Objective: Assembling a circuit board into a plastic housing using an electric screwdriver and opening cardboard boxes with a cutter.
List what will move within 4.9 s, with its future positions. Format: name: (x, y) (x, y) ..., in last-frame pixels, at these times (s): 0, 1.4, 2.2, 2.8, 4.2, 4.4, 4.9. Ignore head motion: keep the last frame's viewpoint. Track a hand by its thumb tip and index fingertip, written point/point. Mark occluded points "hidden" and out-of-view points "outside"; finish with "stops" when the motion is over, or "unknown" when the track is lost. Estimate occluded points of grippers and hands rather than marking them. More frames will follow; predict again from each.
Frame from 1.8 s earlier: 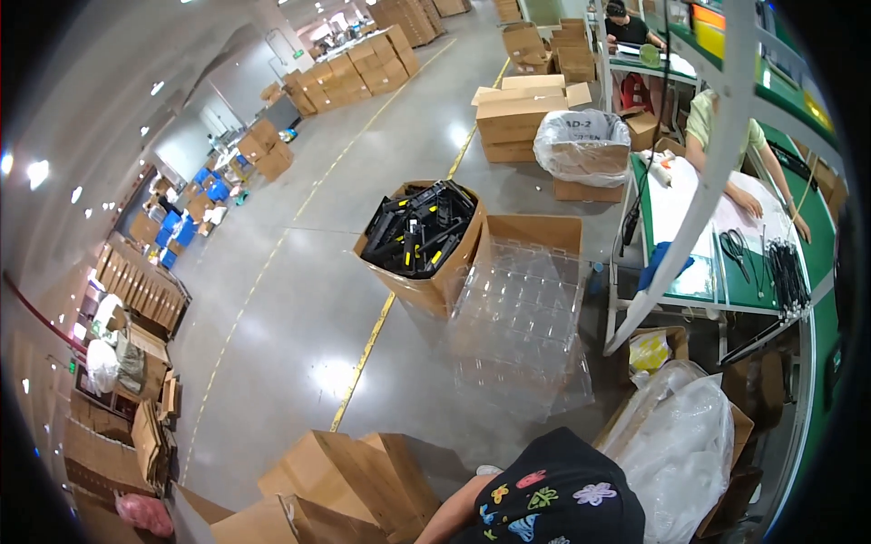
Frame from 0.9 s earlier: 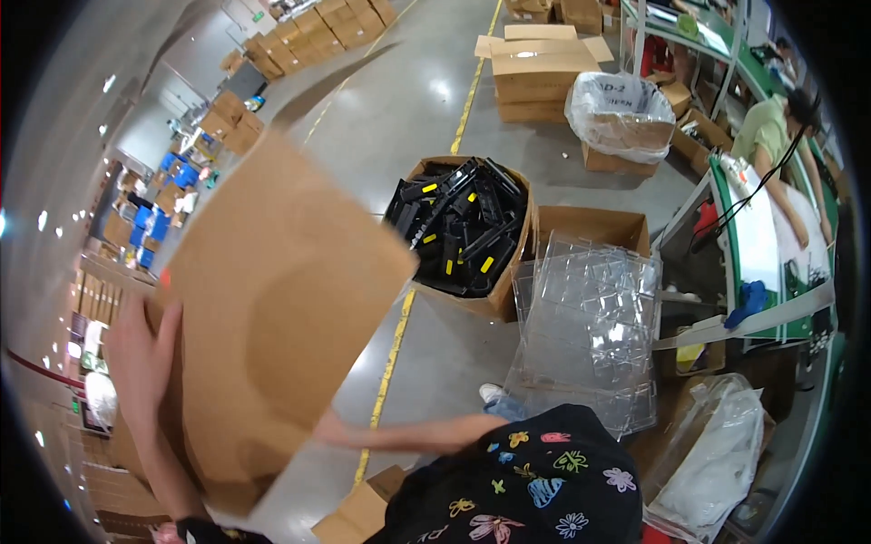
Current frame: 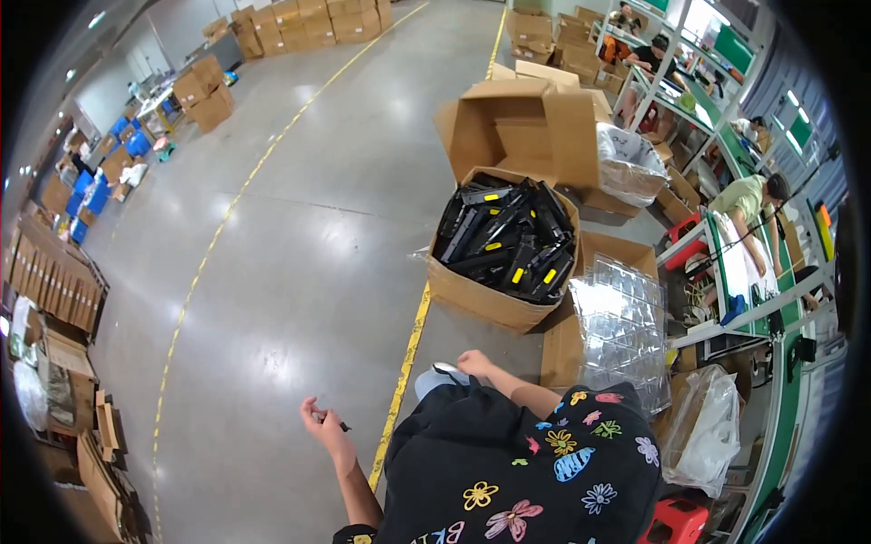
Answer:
large taped cardboard box: hidden outside outside outside hidden outside (170, 472)
small black box cutter: (333, 422) (219, 476) outside outside outside (171, 540) outside
left hand: (332, 413)/(316, 397) outside outside outside unknown
right hand: (458, 364)/(457, 363) (223, 475)/(220, 469) outside outside outside outside/(170, 540) outside

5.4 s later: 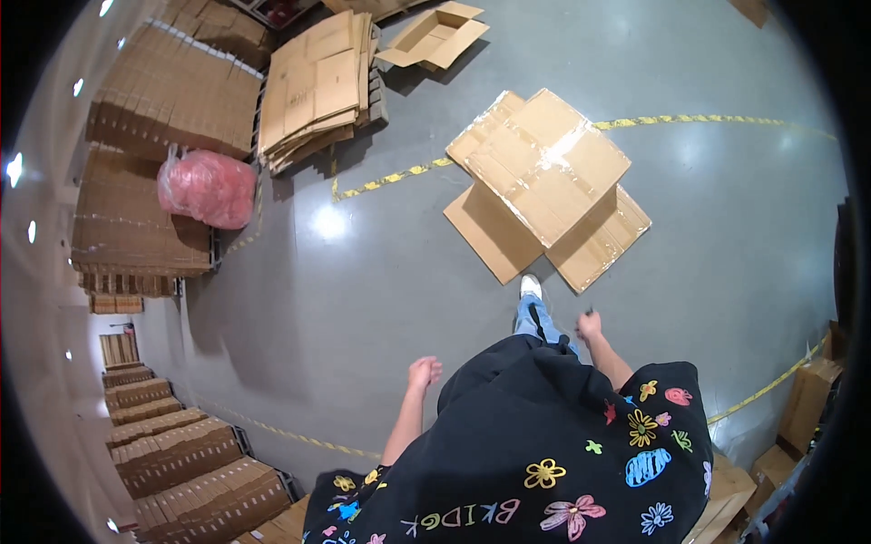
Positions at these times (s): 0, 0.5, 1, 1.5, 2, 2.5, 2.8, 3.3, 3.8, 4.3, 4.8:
large taped cardboard box: (544, 177) (544, 177) (544, 177) (544, 177) (544, 177) (548, 184) (554, 198) (552, 195) (544, 190) (552, 202) (548, 196)
small black box cutter: (588, 314) (556, 215) (554, 190) (505, 204) (507, 208) (565, 156) (626, 93) (581, 113) (654, 153) (584, 112) (615, 131)
left hand: (429, 360)/(435, 358) (459, 257)/(465, 259) (417, 200)/(423, 197) (474, 222)/(477, 220) (480, 214)/(484, 213) (515, 179)/(514, 175) (538, 181)/(533, 168) (536, 184)/(532, 181) (549, 176)/(539, 183) (498, 192)/(509, 198) (499, 190)/(507, 191)
right hand: (577, 310)/(579, 309) (546, 215)/(546, 223) (554, 182)/(563, 188) (505, 204)/(510, 200) (516, 207)/(509, 206) (571, 153)/(563, 155) (622, 95)/(622, 92) (580, 112)/(579, 109) (653, 153)/(655, 151) (583, 113)/(586, 109) (604, 125)/(606, 125)

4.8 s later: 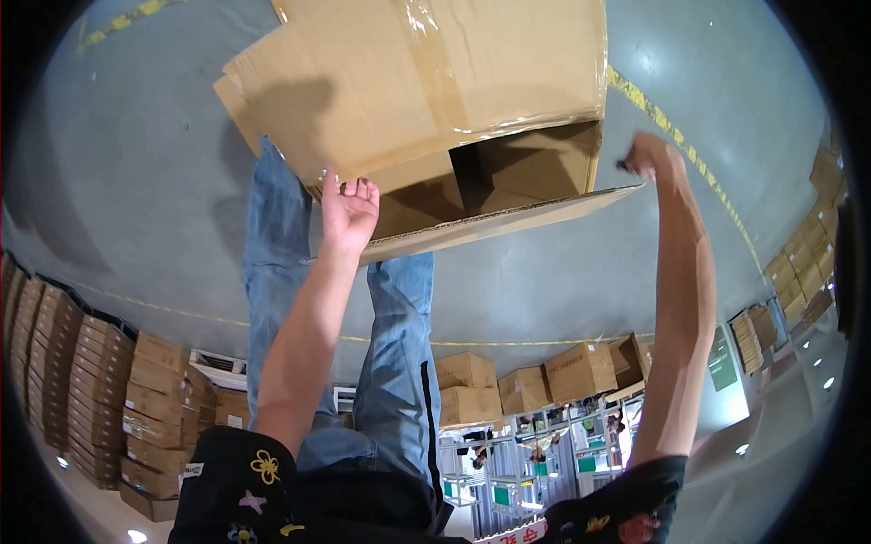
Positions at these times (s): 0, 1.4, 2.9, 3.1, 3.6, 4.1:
large taped cardboard box: (435, 122) (398, 89) (413, 139) (420, 154) (399, 160) (331, 184)
small black box cutter: (625, 166) hidden (453, 167) (471, 172) (447, 187) (492, 158)
left hand: (329, 159)/(345, 163) (375, 162)/(389, 175) (394, 320)/(393, 308) (418, 361)/(417, 319) (413, 283)/(356, 247) (360, 339)/(359, 327)
right hand: (624, 137)/(626, 133) (317, 198)/(316, 194) (456, 176)/(468, 155) (460, 161)/(468, 164) (434, 179)/(420, 191) (500, 157)/(489, 140)

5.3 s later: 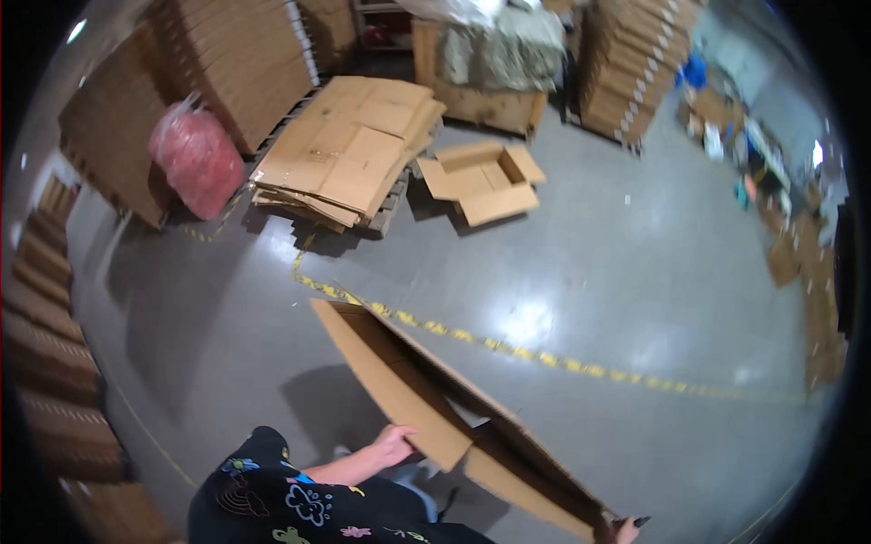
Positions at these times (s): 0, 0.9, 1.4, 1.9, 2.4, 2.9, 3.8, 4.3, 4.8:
large taped cardboard box: (456, 415) (337, 107) (343, 135) (343, 135) (343, 135) hidden hidden hidden hidden
small black box cutter: (640, 521) (544, 18) (417, 159) (384, 178) hidden hidden hidden outside hidden
left hand: (418, 428)/(423, 416) (262, 159)/(266, 146) (341, 217)/(344, 217) (377, 312)/(376, 318) (297, 333)/(304, 333) (372, 369)/(373, 367) outside unknown
right hand: (631, 519)/(625, 525) (525, 20)/(525, 24) (407, 162)/(412, 166) (380, 184)/(387, 187) (271, 243)/(276, 243) (236, 332)/(236, 329) (245, 496)/(244, 491) outside outside

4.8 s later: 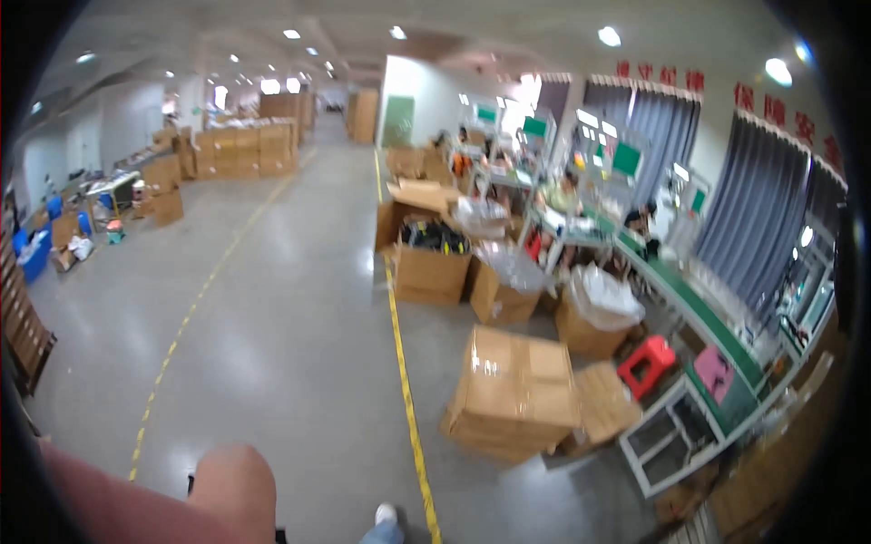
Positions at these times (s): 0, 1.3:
left hand: outside (380, 378)/(378, 383)
right hand: outside (471, 368)/(471, 374)

